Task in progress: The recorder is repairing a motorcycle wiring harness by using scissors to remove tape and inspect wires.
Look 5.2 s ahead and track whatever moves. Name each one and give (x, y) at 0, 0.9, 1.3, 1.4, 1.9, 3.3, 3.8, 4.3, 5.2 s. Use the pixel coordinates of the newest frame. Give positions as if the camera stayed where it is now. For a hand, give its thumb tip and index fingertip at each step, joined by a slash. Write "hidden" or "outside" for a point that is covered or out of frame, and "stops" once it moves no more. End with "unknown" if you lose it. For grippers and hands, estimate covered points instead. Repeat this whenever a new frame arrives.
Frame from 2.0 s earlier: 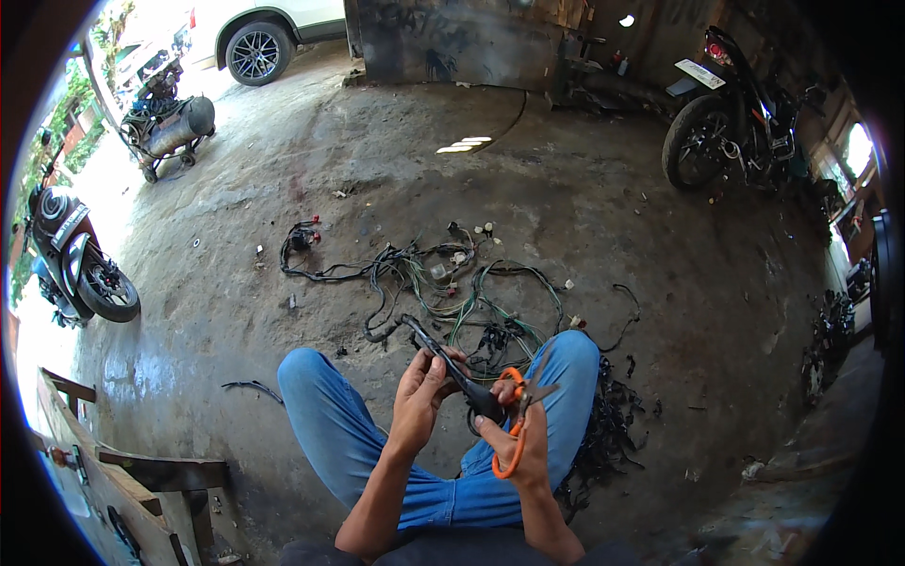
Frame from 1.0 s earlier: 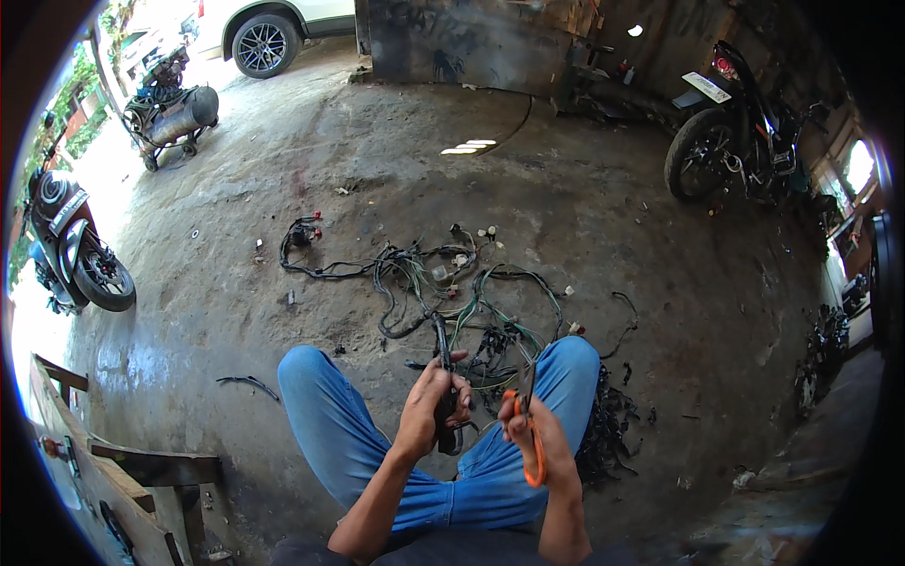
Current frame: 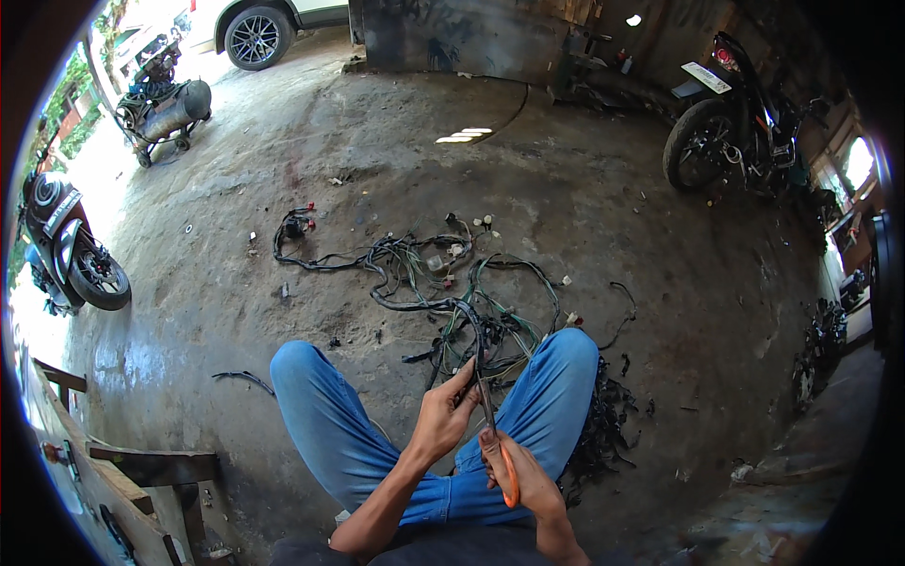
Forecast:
orange-handled scissors: (496, 443) (532, 368) (484, 400) (472, 399) (533, 335) (445, 410) (453, 401) (479, 370) (457, 398)
motorcycle wiring harness: (447, 294) (445, 290) (436, 288) (433, 288) (438, 293) (429, 279) (433, 281) stops
left hand: (479, 391)/(476, 355) (479, 400)/(478, 381) (430, 348)/(447, 342) (429, 345)/(446, 339) (425, 316)/(420, 320) (413, 330)/(431, 299) (428, 339)/(443, 305) stops
right hand: (486, 435)/(483, 458) (521, 337)/(511, 374) (458, 389)/(478, 387) (449, 392)/(472, 382) (499, 327)/(523, 324) (438, 399)/(428, 423) (455, 384)/(435, 420) (464, 354)/(470, 370) (460, 384)/(447, 414)

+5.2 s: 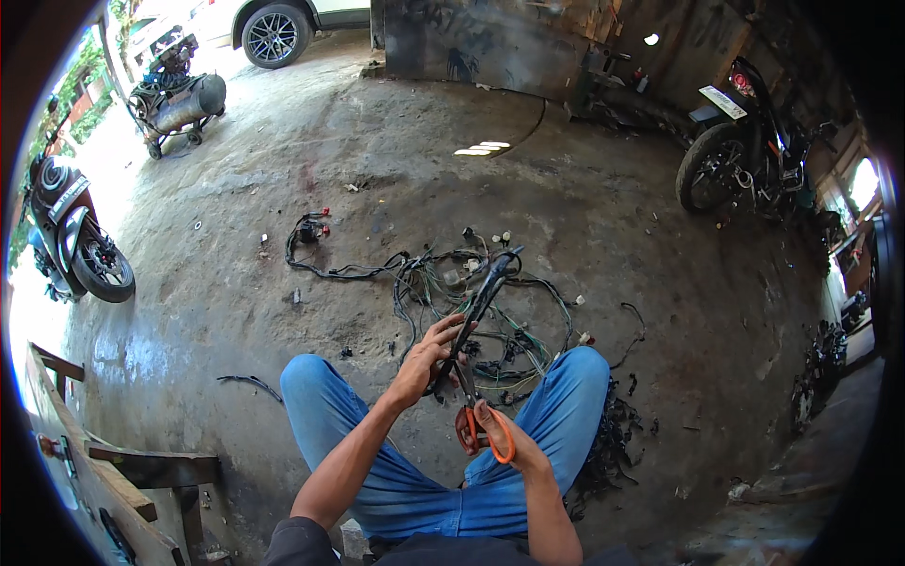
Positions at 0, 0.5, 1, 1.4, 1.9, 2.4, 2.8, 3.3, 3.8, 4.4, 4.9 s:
orange-handled scissors: (477, 416) (480, 393) (485, 397) (483, 426) (475, 396) (488, 377) (523, 359) (521, 363) (521, 365) (514, 361) (507, 395)
left hand: (445, 353)/(463, 322) (455, 351)/(469, 339) (462, 343)/(463, 351) (445, 335)/(452, 338) (453, 342)/(459, 343) (436, 331)/(445, 328) (430, 326)/(441, 323) (433, 324)/(429, 322) (441, 335)/(430, 313) (448, 367)/(470, 396) (404, 322)/(417, 318)
right hand: (481, 402)/(465, 431) (504, 384)/(463, 397) (497, 386)/(472, 414) (497, 413)/(466, 446) (498, 379)/(461, 411) (507, 359)/(475, 392) (500, 348)/(507, 355) (486, 359)/(496, 356) (484, 363)/(486, 357) (488, 355)/(490, 357) (486, 390)/(483, 395)

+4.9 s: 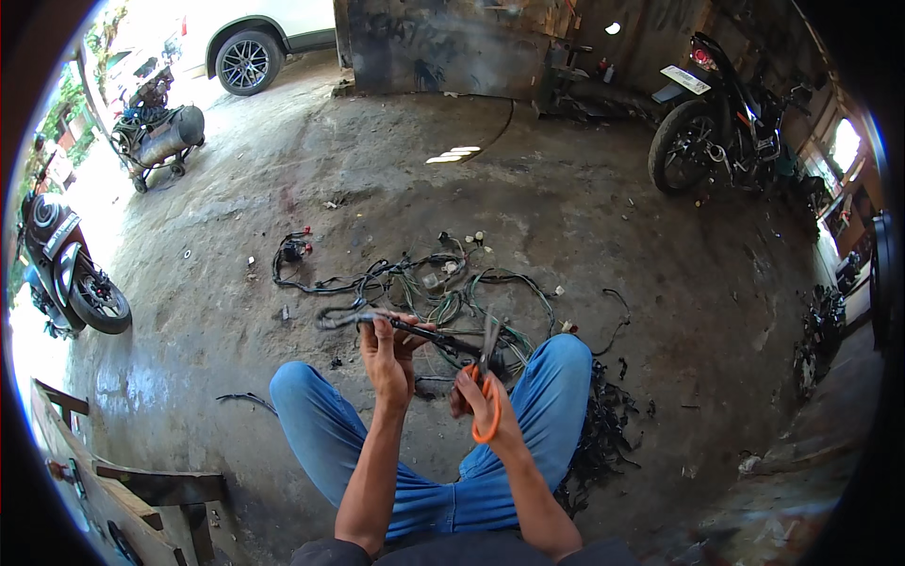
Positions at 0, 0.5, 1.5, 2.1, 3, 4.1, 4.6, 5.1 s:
orange-handled scissors: (484, 385) (475, 442) (471, 441) (483, 425) (489, 424) (501, 398) (493, 354) hidden
motorcycle wiring harness: (431, 304) (425, 303) (435, 303) (436, 301) (438, 301) (449, 298) (431, 301) (426, 305)
left hand: (377, 322)/(390, 318) (388, 299)/(407, 309) (426, 316)/(445, 330) (451, 342)/(486, 333) (470, 387)/(459, 392) (489, 398)/(489, 374) (436, 361)/(448, 363) (412, 345)/(444, 350)
right hand: (463, 381)/(461, 388) (458, 461)/(473, 449) (450, 429)/(469, 444) (499, 411)/(461, 439) (523, 395)/(480, 443) (505, 356)/(507, 384) (467, 354)/(473, 360) (445, 379)/(461, 383)

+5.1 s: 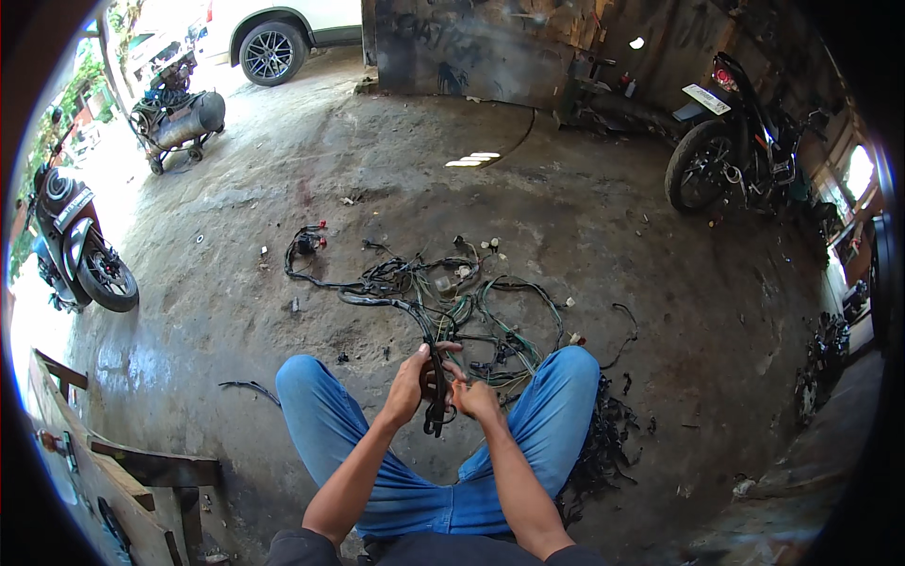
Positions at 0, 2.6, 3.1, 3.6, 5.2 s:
left hand: (422, 346)/(453, 353) (427, 365)/(437, 362) (434, 366)/(444, 359) (439, 371)/(443, 351) (474, 387)/(475, 380)

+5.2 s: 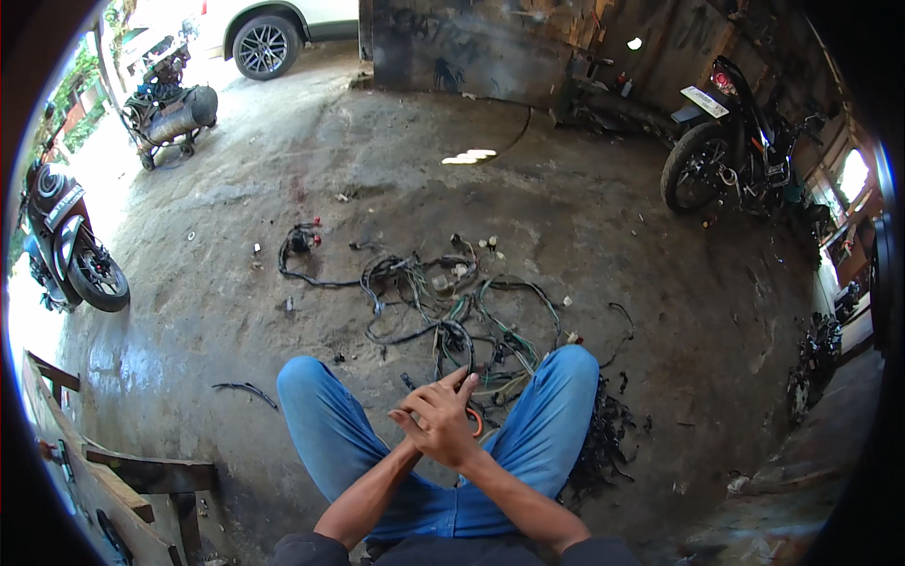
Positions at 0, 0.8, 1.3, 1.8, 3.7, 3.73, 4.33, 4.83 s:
left hand: (469, 387)/(469, 380) (424, 363)/(449, 375) (447, 375)/(452, 384) (453, 380)/(453, 388) (446, 371)/(453, 375) (446, 371)/(453, 377) (457, 388)/(462, 377) (458, 393)/(461, 379)
right hand: (413, 410)/(419, 402) (471, 358)/(475, 346) (449, 353)/(455, 344) (456, 353)/(452, 356) (465, 366)/(466, 357) (465, 369)/(465, 358) (474, 363)/(482, 340) (468, 353)/(480, 328)

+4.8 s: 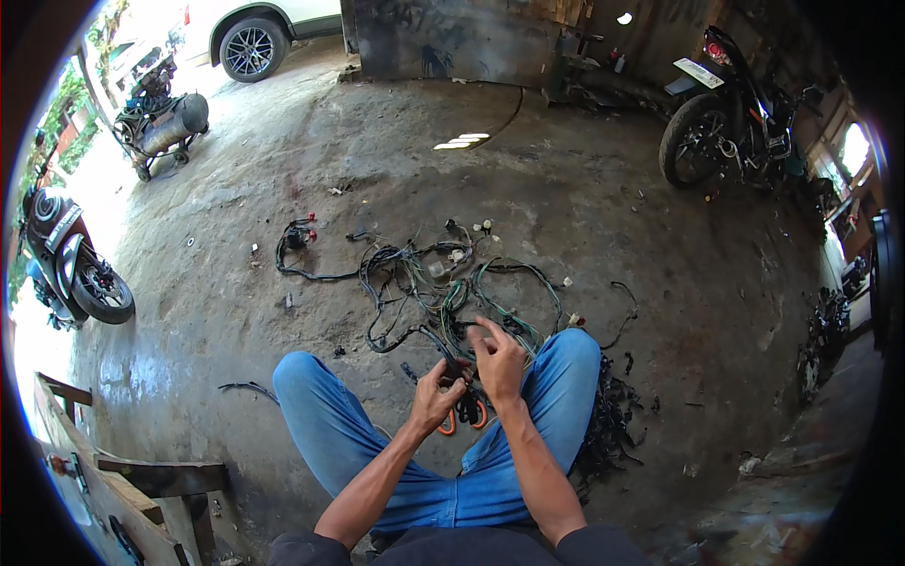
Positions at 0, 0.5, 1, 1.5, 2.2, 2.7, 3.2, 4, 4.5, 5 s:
left hand: (463, 380)/(466, 366) (460, 381)/(460, 355) (458, 379)/(447, 339) (462, 382)/(451, 342) (430, 352)/(426, 334) (423, 325)/(418, 312) (430, 327)/(421, 329) (433, 338)/(428, 334) (426, 319)/(414, 329) (438, 337)/(434, 327)
right hand: (472, 339)/(483, 314) (472, 341)/(484, 312) (464, 342)/(467, 329) (469, 339)/(473, 327) (469, 336)/(470, 333) (459, 345)/(464, 330) (466, 338)/(469, 327) (491, 321)/(481, 325) (451, 341)/(469, 319) (450, 344)/(446, 344)

